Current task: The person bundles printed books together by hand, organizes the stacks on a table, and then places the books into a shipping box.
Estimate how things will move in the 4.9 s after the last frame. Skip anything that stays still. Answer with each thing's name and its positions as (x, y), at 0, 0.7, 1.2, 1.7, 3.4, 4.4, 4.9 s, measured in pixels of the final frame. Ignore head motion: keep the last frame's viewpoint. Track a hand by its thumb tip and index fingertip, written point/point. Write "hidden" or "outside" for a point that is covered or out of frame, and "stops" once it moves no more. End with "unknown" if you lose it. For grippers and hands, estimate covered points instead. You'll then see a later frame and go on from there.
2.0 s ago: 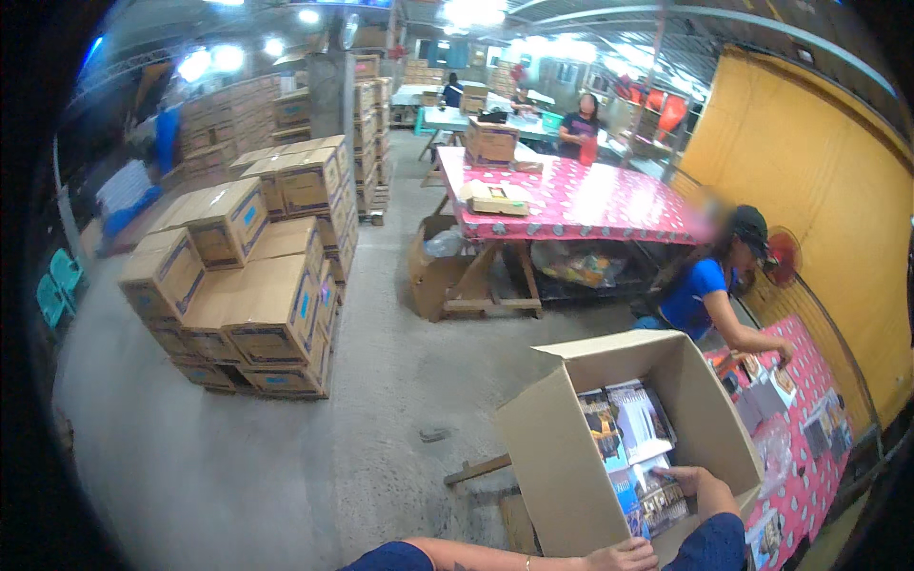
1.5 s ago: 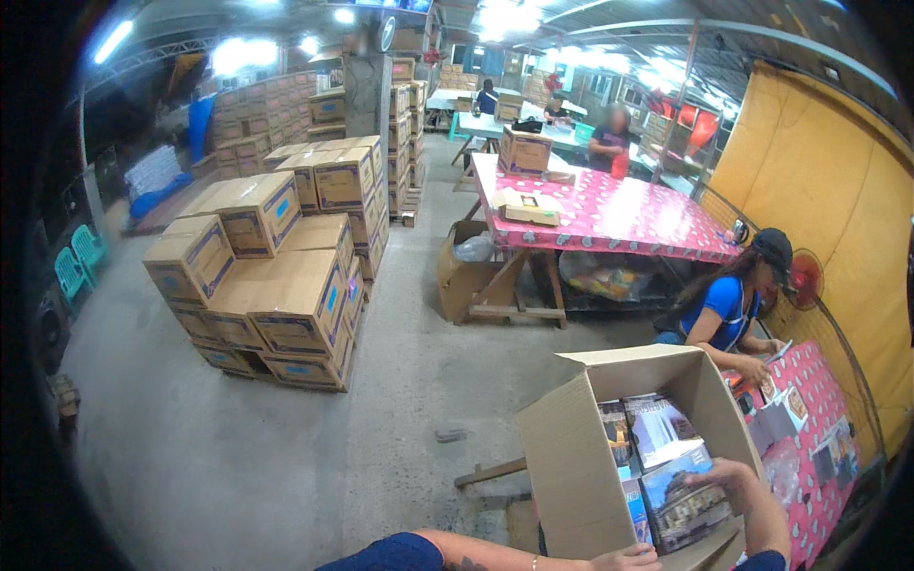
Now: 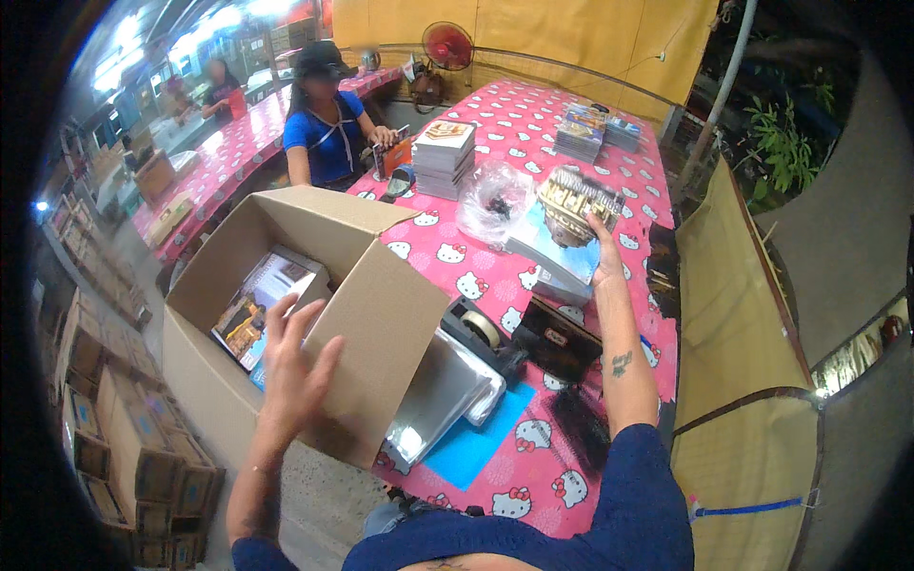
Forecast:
stack of books with stone monument cover: (567, 224) (568, 256) (543, 264) stops
stack of books with blue coastal cover: (263, 370) (263, 370) (263, 370) (320, 346) (322, 340) (242, 317) (428, 276)
left hand: (336, 346)/(318, 305) (282, 379)/(264, 354) (306, 421)/(291, 415) (324, 412)/(311, 403) (327, 417)/(314, 402) (226, 361)/(248, 321) (344, 309)/(359, 298)
right hand: (589, 214)/(572, 206) (567, 250)/(578, 255) (289, 284)/(294, 269) (312, 352)/(336, 352) (316, 355)/(338, 355) (250, 259)/(288, 237) (467, 249)/(456, 256)

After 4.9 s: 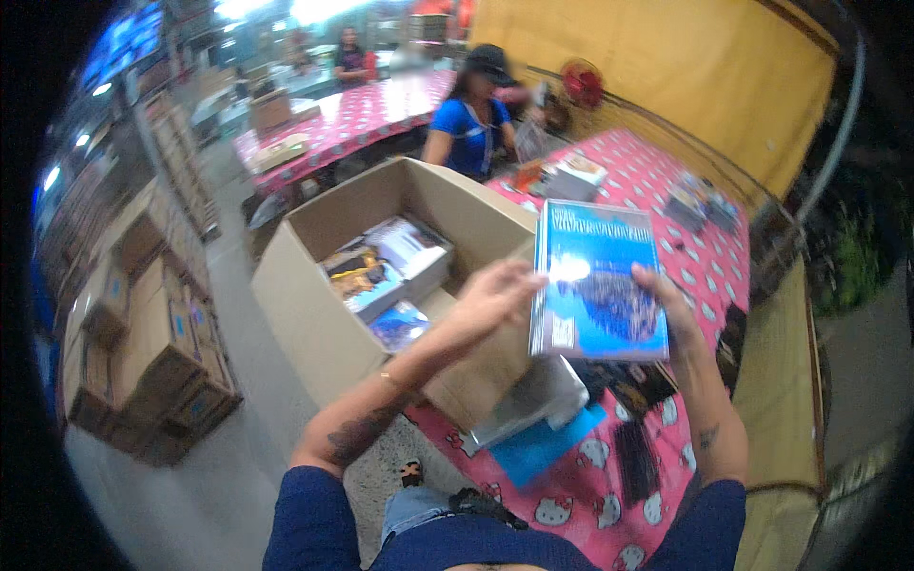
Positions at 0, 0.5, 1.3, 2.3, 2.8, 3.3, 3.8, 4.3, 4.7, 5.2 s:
stack of books with blue coastal cover: (600, 281) (694, 283) (666, 293) stops
stack of books with blue coastal cover: (398, 325) (398, 325) (398, 325) (429, 305) (439, 298) (378, 228) (476, 395) (662, 567) (651, 543) (685, 543)
left hand: (536, 282)/(535, 280) (465, 332)/(454, 311) (425, 372)/(411, 361) (441, 371)/(437, 356) (444, 372)/(438, 358) (422, 363)/(412, 321) (469, 408)/(481, 337) outside/(634, 570) (632, 553)/(638, 513) (664, 550)/(665, 533)
right hand: (638, 269)/(616, 274) (718, 279)/(701, 276) (584, 225)/(590, 200) (430, 320)/(444, 328) (433, 323)/(448, 330) (413, 219)/(439, 215) (533, 415)/(533, 362) outside/(660, 548) outside/(657, 562) (706, 564)/(714, 549)

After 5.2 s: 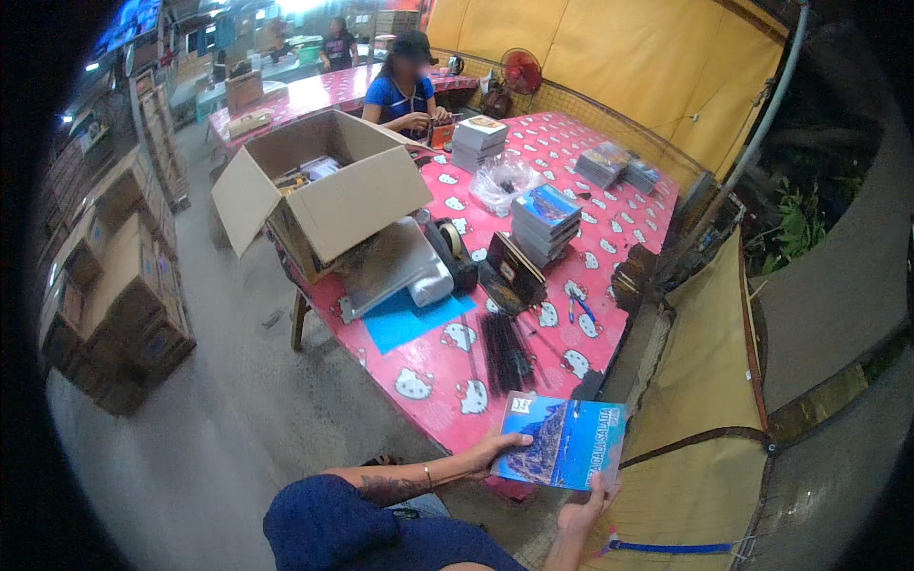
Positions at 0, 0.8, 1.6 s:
stack of books with blue coastal cover: (561, 441) (603, 346) (590, 198)
left hand: (531, 442)/(538, 430) (562, 369)/(558, 359) (561, 200)/(553, 203)
right hand: (598, 479)/(613, 468) (637, 356)/(645, 342) (606, 201)/(597, 204)

